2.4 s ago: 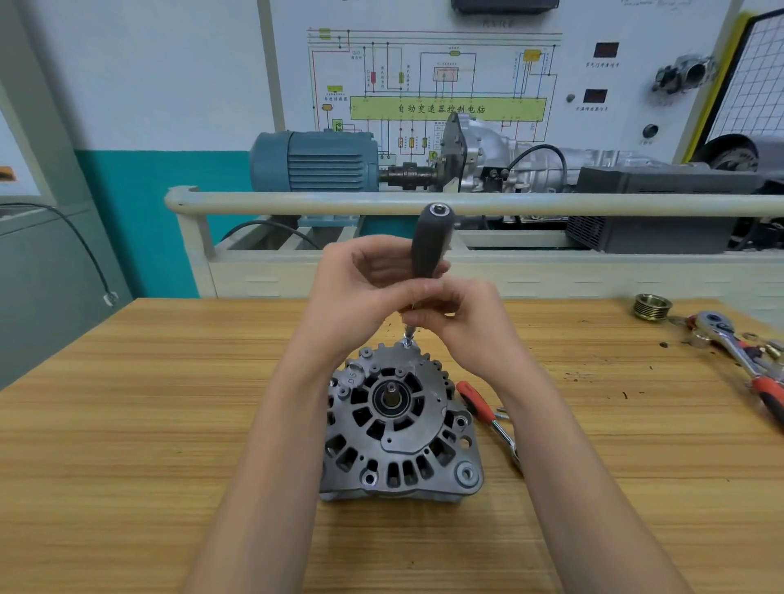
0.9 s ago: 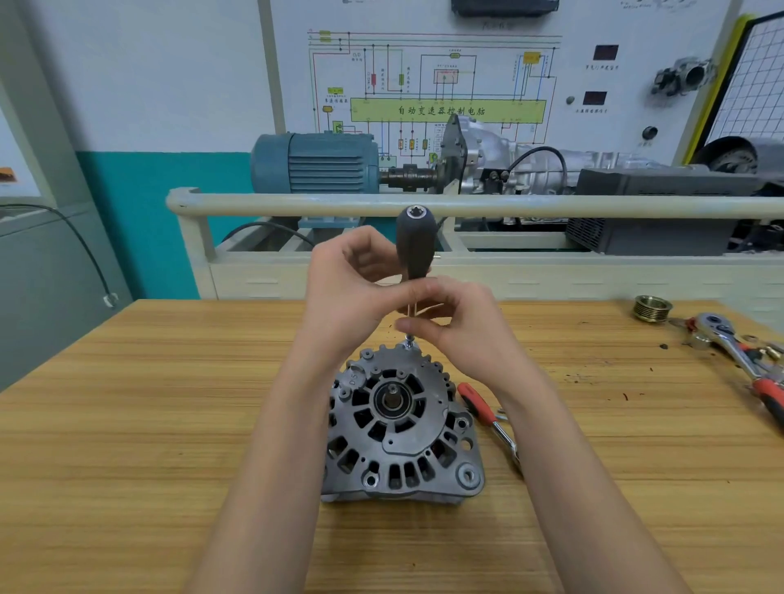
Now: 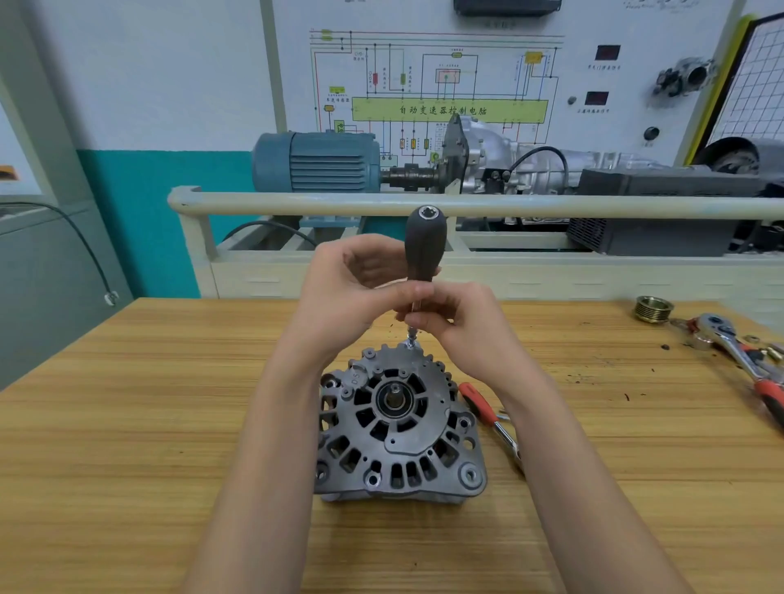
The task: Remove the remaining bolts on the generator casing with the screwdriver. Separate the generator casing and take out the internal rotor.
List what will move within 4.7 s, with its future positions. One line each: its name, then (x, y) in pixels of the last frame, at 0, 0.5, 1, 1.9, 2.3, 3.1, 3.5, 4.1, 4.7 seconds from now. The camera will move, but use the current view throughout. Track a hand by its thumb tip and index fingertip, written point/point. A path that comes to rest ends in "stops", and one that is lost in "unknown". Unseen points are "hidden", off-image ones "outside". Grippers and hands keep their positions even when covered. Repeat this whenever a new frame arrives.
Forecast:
black-handled screwdriver: (421, 267) (413, 269) (416, 272) (429, 271) (420, 268) (375, 244) (344, 259) (286, 365) (296, 391)
long silver bolt: (410, 343) (410, 343) (411, 343) (411, 343) (411, 343) (415, 328) (456, 329) (522, 426) (492, 419)
left hand: (433, 291)/(426, 257) (438, 291)/(422, 266) (441, 302)/(420, 272) (445, 300)/(433, 266) (444, 295)/(431, 266) (397, 269)/(385, 242) (361, 266)/(364, 242) (312, 342)/(320, 344) (341, 381)/(321, 386)
right hand: (402, 316)/(395, 311) (391, 323)/(390, 308) (394, 322)/(394, 311) (399, 322)/(400, 313) (402, 325)/(404, 311) (415, 307)/(409, 301) (470, 306)/(476, 295) (531, 434)/(538, 426) (502, 419)/(509, 416)

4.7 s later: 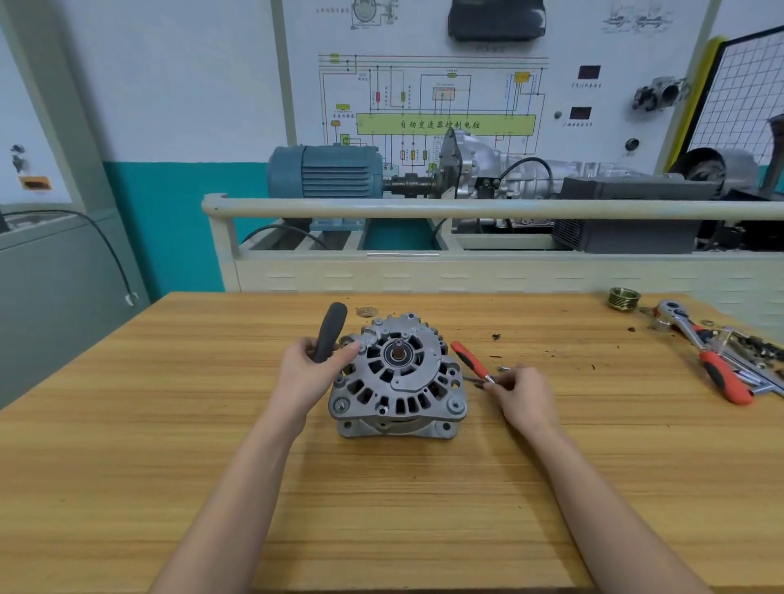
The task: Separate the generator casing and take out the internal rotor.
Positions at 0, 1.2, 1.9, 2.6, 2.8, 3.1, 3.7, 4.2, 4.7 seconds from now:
black-handled screwdriver: (325, 343) (338, 305) (527, 354) (507, 385) (513, 386) stops
silver generator: (398, 376) (398, 376) (398, 376) (399, 377) (399, 376) (400, 375) (400, 388) (397, 391) (400, 398)
left hand: (358, 339)/(341, 345) (354, 304)/(354, 312) (389, 320)/(393, 311) (367, 345)/(362, 341) (360, 347)/(362, 339) (363, 344)/(382, 354) (363, 356)/(374, 335) (351, 336)/(371, 330) (365, 355)/(373, 339)
right hand: (487, 381)/(493, 380) (427, 317)/(428, 300) (550, 345)/(555, 347) (516, 370)/(518, 366) (442, 332)/(444, 322) (413, 346)/(417, 328) (418, 374)/(412, 318) (410, 400)/(397, 336) (426, 356)/(415, 321)

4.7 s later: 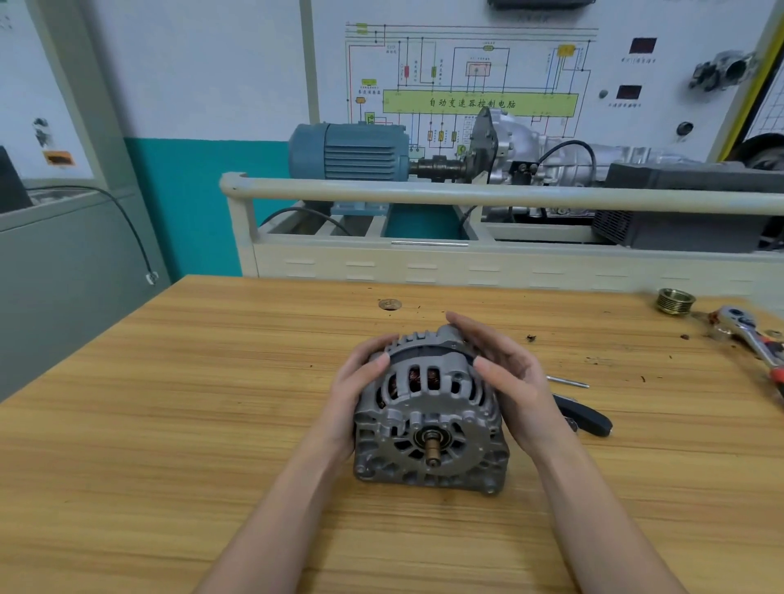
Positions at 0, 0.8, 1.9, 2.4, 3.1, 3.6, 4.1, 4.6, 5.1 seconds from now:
silver generator: (431, 410) (432, 410) (430, 421) (432, 424) (445, 419) (449, 417) (450, 414) (465, 418) (458, 416)
left hand: (395, 361)/(402, 341) (408, 362)/(424, 375) (392, 353)/(380, 341) (411, 361)/(415, 371) (404, 367)/(408, 359) (422, 353)/(412, 353) (414, 351)/(415, 353) (419, 365)/(425, 359) (405, 348)/(428, 359)
right hand: (467, 368)/(452, 324) (466, 345)/(448, 361) (473, 372)/(455, 367) (467, 361)/(467, 359) (487, 359)/(490, 338) (483, 354)/(487, 341) (488, 352)/(487, 339) (503, 359)/(501, 355) (495, 354)/(489, 363)

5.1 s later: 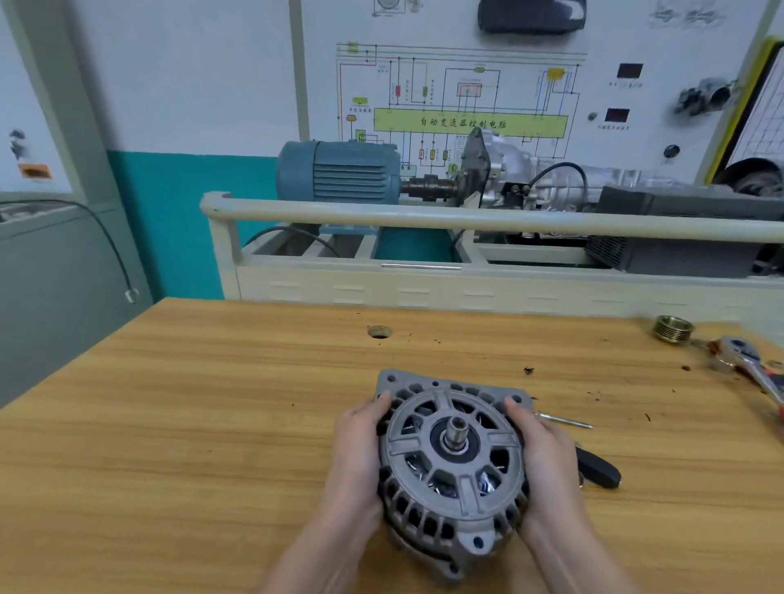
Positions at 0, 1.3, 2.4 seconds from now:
left hand: (395, 395)/(420, 406) (429, 423)/(432, 401) (444, 516)/(427, 408)
right hand: (494, 401)/(486, 408) (498, 397)/(488, 397) (517, 399)/(486, 397)

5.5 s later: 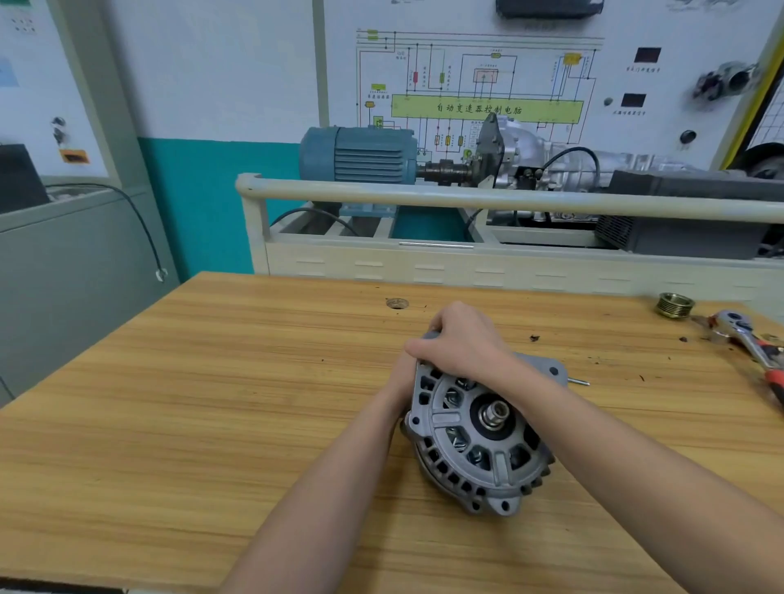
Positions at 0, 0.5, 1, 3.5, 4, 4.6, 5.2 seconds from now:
silver generator: (484, 426) (482, 422) (485, 437) (483, 434) (486, 435) (470, 382) (469, 399)
right hand: (408, 346)/(435, 349) (479, 323)/(486, 345) (524, 338)/(506, 334) (437, 336)/(430, 329) (518, 377)/(496, 360) (500, 329)/(484, 340) (500, 351)/(482, 347)

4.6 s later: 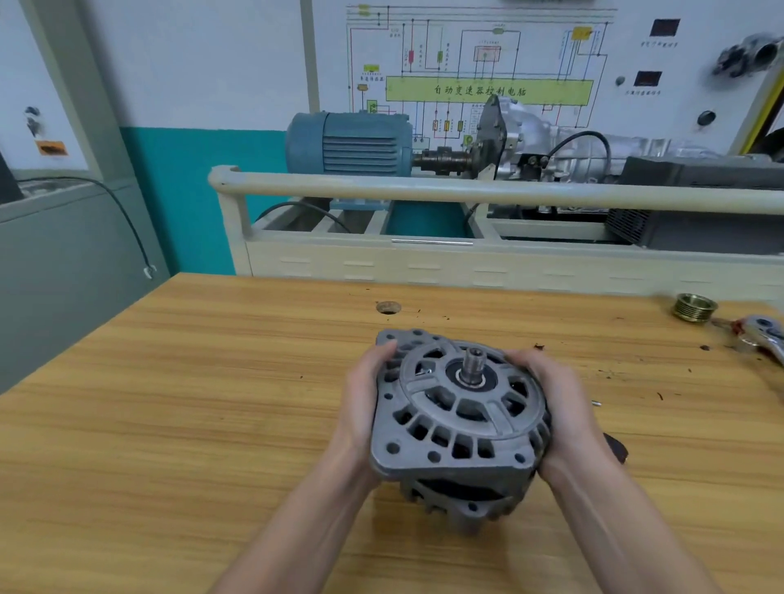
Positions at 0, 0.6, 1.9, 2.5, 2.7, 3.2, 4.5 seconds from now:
left hand: (405, 345)/(437, 365) (411, 372)/(420, 388) (406, 367)/(428, 378) (417, 438)/(434, 376) (446, 460)/(432, 384) (445, 388)/(429, 362) (462, 307)/(457, 363)
right hand: (498, 354)/(478, 368) (498, 376)/(477, 371) (493, 375)/(479, 351) (497, 480)/(488, 345) (500, 471)/(488, 355) (486, 432)/(491, 361) (508, 374)/(506, 402)

